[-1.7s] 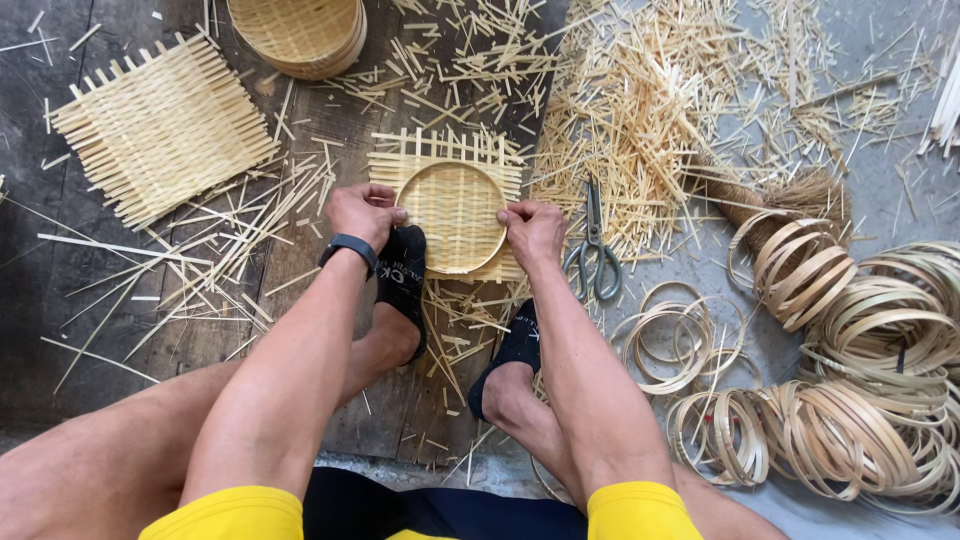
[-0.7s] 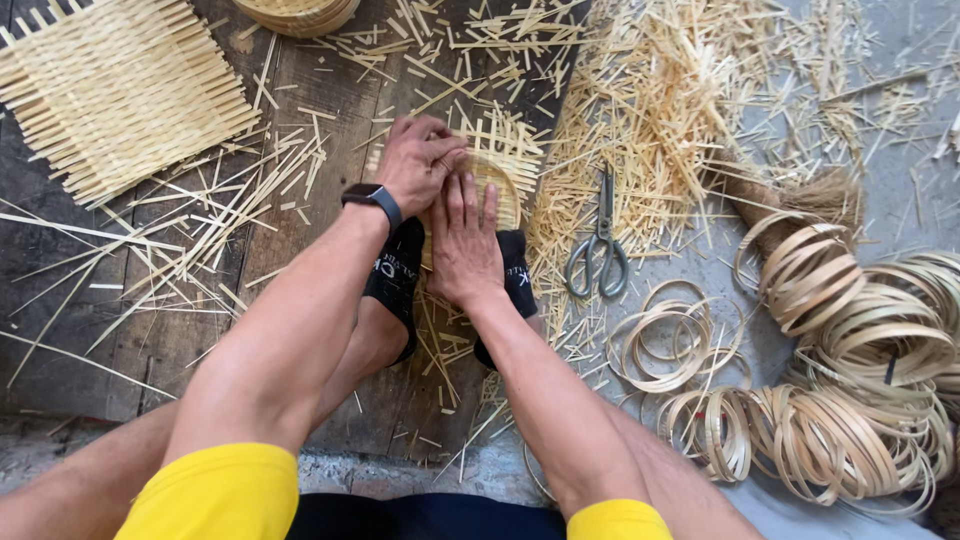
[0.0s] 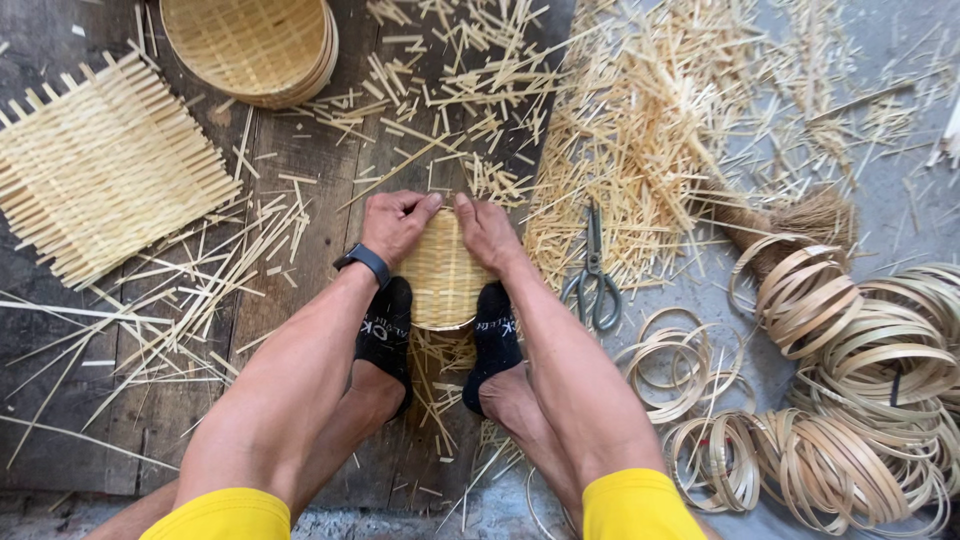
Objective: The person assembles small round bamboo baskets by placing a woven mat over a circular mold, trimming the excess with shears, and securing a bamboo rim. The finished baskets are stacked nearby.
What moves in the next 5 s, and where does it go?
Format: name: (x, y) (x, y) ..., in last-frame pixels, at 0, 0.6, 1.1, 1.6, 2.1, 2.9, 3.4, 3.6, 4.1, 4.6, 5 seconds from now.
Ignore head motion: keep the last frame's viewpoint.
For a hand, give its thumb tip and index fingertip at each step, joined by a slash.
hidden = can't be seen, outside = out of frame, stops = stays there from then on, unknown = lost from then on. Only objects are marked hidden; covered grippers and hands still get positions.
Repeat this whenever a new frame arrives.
woven bamboo mat for round basket: (444, 273) (421, 283) (453, 292) (464, 287) (465, 296) (468, 294) (472, 306) (468, 300) (457, 303) (443, 300) (443, 300)
bamboo basket rim: (444, 267) (451, 281) (457, 295) (467, 287) (469, 294) (471, 291) (473, 306) (469, 299) (457, 303) (443, 300) (443, 300)
round wooden mold: hidden (465, 290) (464, 288) (472, 282) (481, 293) (480, 289) (482, 309) (475, 300) (462, 304) (444, 300) (444, 300)
metal shears: (593, 272) (593, 272) (585, 297) (564, 300) (536, 282) (536, 277) (526, 276) (534, 282) (535, 288) (530, 274) (540, 282)
left hand: (438, 204)/(436, 206) (467, 340)/(482, 341) (483, 317)/(474, 254) (484, 320)/(454, 243) (460, 327)/(494, 266) (474, 320)/(486, 256) (462, 340)/(505, 292) (484, 335)/(451, 251) (447, 346)/(465, 265) (506, 366)/(576, 359) (520, 379)/(584, 373)
right hand: (460, 199)/(460, 225) (613, 342)/(624, 342) (571, 323)/(581, 310) (552, 323)/(580, 307) (549, 301)/(573, 298) (549, 298)/(574, 288) (560, 292)/(566, 287) (561, 288)/(567, 288) (555, 292)/(568, 290) (562, 292)/(569, 283) (560, 296)/(575, 294)

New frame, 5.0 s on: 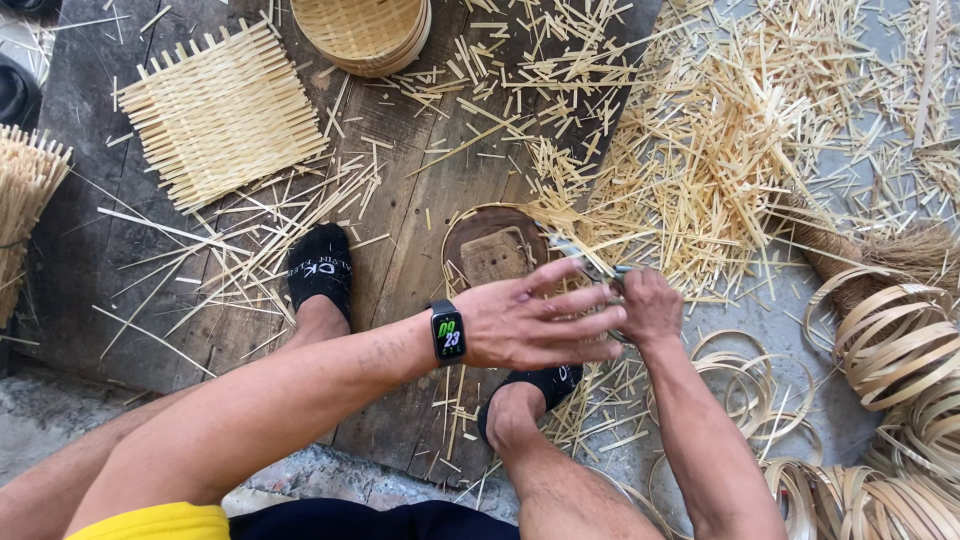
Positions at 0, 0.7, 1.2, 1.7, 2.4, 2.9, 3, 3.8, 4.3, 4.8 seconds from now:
woven bamboo mat for round basket: (495, 252) (496, 262) (496, 260) (502, 263) (517, 279) (510, 285) (508, 288) (504, 272) (539, 253) (477, 244)
bamboo basket rim: (495, 252) (496, 262) (496, 260) (502, 263) (517, 278) (511, 283) (508, 287) (504, 270) (540, 250) (477, 244)
round wooden mold: (495, 253) (501, 264) (502, 266) (506, 267) (514, 281) (510, 284) (508, 287) (507, 277) (544, 284) (598, 294)
metal shears: (595, 267) (577, 264) (581, 273) (634, 248) (661, 264) stops
left hand: (556, 347)/(621, 349) (475, 279)/(519, 239) (468, 289)/(523, 257) (486, 300)/(518, 248) (521, 230)/(514, 225) (473, 268)/(468, 260) (469, 272)/(461, 264) (471, 286)/(472, 271) (509, 249)/(512, 233) (449, 180)/(437, 221)
right hand: (615, 286)/(631, 287) (588, 291)/(616, 279) (596, 290)/(610, 294) (615, 279)/(639, 285) (553, 280)/(557, 283) (547, 302)/(548, 302) (547, 302)/(549, 303) (549, 296)/(578, 271) (537, 279)/(529, 265) (628, 311)/(609, 271)

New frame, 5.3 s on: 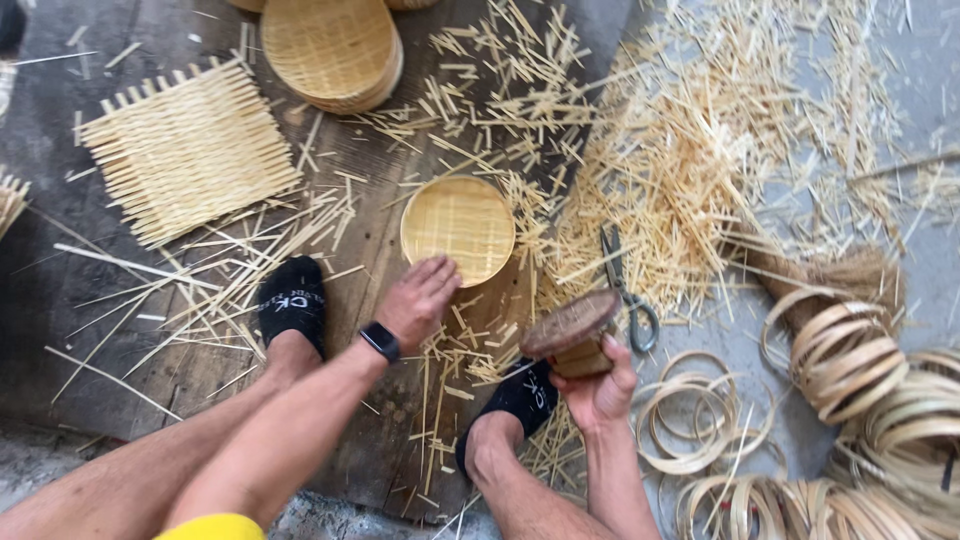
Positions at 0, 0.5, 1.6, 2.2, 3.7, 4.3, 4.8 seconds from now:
woven bamboo mat for round basket: (458, 231) (304, 29) (312, 19) (312, 19) (312, 19) hidden hidden
bamboo basket rim: (458, 231) (304, 29) (312, 19) (312, 19) (312, 19) hidden hidden
round wooden mold: (573, 332) (566, 344) (454, 272) (454, 272) hidden hidden hidden
square woven bamboo mat: (192, 152) (192, 152) (182, 146) (141, 150) (469, 267) (460, 250) (457, 232)
left hand: (439, 288)/(459, 270) (319, 101)/(333, 86) (216, 182)/(194, 135) (204, 183)/(189, 156) (418, 260)/(394, 237) (417, 245)/(392, 219) unknown
right hand: (607, 342)/(579, 324) (602, 351)/(581, 334) (518, 314)/(512, 316) (518, 321)/(508, 321) (524, 287)/(529, 275) (703, 358)/(719, 359) (739, 410)/(771, 421)

